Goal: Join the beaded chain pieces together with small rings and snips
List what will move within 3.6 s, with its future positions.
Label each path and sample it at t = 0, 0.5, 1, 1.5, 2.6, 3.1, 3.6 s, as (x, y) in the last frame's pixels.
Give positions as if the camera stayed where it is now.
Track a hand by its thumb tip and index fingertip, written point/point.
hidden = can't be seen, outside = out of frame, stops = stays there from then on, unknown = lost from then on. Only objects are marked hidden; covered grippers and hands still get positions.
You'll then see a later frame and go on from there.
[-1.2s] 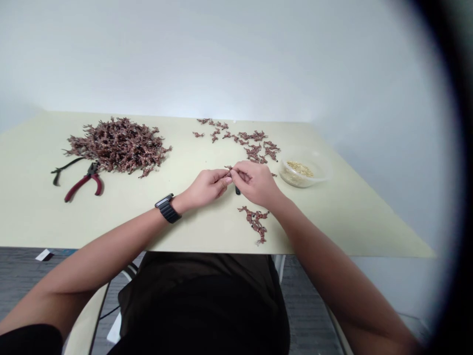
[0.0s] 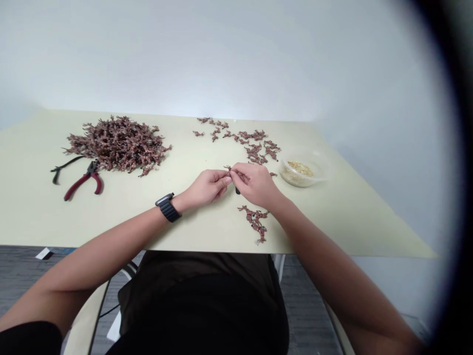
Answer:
small brown beaded chain piece: (229, 172) (230, 169) (229, 170) (232, 172) (220, 172) stops
black-handled pliers: (238, 189) (238, 189) (238, 189) (238, 189) (233, 170) (233, 172) (241, 164)
left hand: (234, 178)/(226, 190) (228, 177)/(230, 180) (235, 176)/(226, 188) (226, 179)/(230, 163) (235, 176)/(221, 194) (239, 179)/(219, 193) (233, 175)/(230, 183)
right hand: (234, 174)/(235, 181) (234, 169)/(239, 179) (235, 172)/(237, 180) (231, 169)/(240, 177) (237, 174)/(239, 167) (228, 185)/(235, 176) (237, 166)/(241, 171)

